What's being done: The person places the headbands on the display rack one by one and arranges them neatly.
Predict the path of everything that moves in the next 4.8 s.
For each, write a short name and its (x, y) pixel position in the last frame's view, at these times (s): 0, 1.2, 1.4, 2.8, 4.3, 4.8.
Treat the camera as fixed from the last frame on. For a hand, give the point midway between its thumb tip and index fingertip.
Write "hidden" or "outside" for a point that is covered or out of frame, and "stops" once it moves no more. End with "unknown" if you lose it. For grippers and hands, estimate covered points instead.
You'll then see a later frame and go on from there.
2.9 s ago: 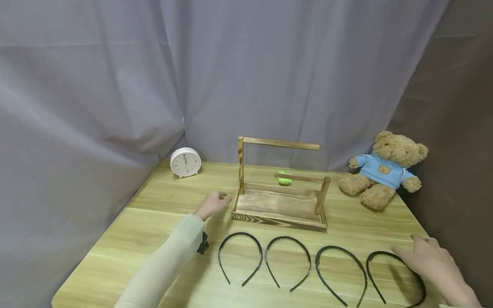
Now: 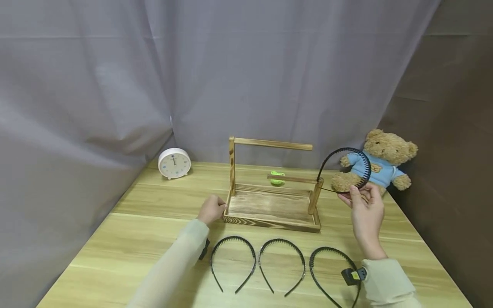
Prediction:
black toothed headband: (344, 170) (325, 157) (319, 157) (288, 154) (261, 154) (251, 154)
right hand: (361, 187) (337, 170) (331, 170) (300, 166) (272, 166) (263, 166)

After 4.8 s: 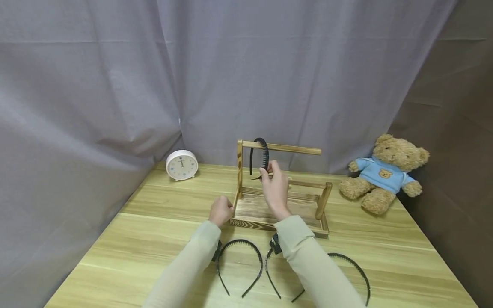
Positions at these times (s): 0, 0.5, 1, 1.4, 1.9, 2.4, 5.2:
black beaded toothed headband: (351, 275) (351, 275) (351, 275) (351, 275) (351, 275) (351, 275) (344, 262)
right hand: (271, 170) (264, 169) (263, 169) (273, 176) (297, 192) (312, 203) (372, 266)

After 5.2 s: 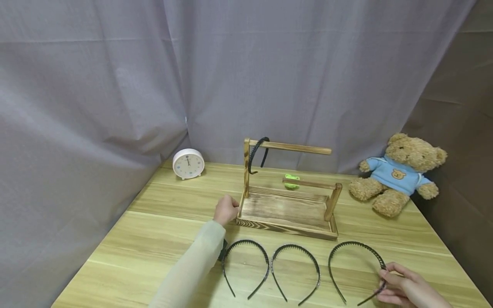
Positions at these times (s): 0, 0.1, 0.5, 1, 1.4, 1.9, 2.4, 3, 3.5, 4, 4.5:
black beaded toothed headband: (357, 272) (359, 269) (367, 253) (370, 231) (378, 219) (378, 205) (367, 189) (361, 183) (354, 178) (349, 174) (339, 169)
right hand: (384, 272) (384, 268) (390, 258) (391, 241) (395, 231) (395, 220) (382, 206) (374, 199) (367, 192) (363, 188) (353, 180)

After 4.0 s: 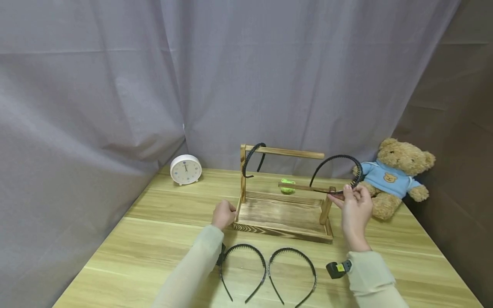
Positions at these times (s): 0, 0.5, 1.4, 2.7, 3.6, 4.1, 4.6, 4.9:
black beaded toothed headband: (337, 175) (329, 171) (308, 167) (279, 162) (269, 163) stops
right hand: (355, 190) (345, 183) (322, 178) (292, 173) (278, 174) (276, 175) (278, 181) (280, 189)

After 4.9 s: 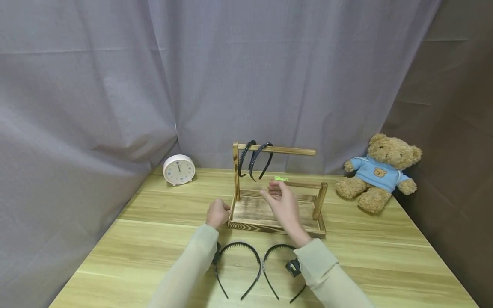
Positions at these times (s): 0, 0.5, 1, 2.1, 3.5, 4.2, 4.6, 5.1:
black headband with silver rhinestones: (287, 272) (287, 272) (287, 272) (287, 272) (291, 259) (291, 236) (290, 221) (283, 206)
right hand: (273, 187) (280, 205) (291, 223) (313, 266) (315, 254) (315, 238) (312, 226) (302, 214)

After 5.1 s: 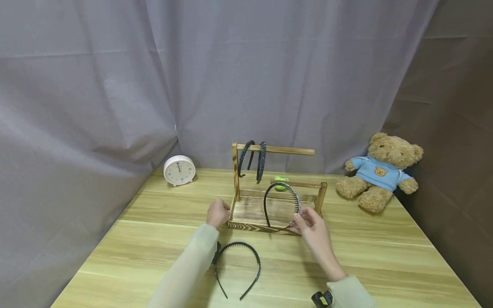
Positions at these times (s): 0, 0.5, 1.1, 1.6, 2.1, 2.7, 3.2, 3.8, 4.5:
black headband with silver rhinestones: (282, 205) (278, 199) (282, 195) (287, 195) (292, 193) (301, 196) (312, 198) stops
right hand: (301, 214) (295, 207) (296, 203) (300, 204) (303, 201) (311, 205) (319, 206) (324, 210) (312, 220)

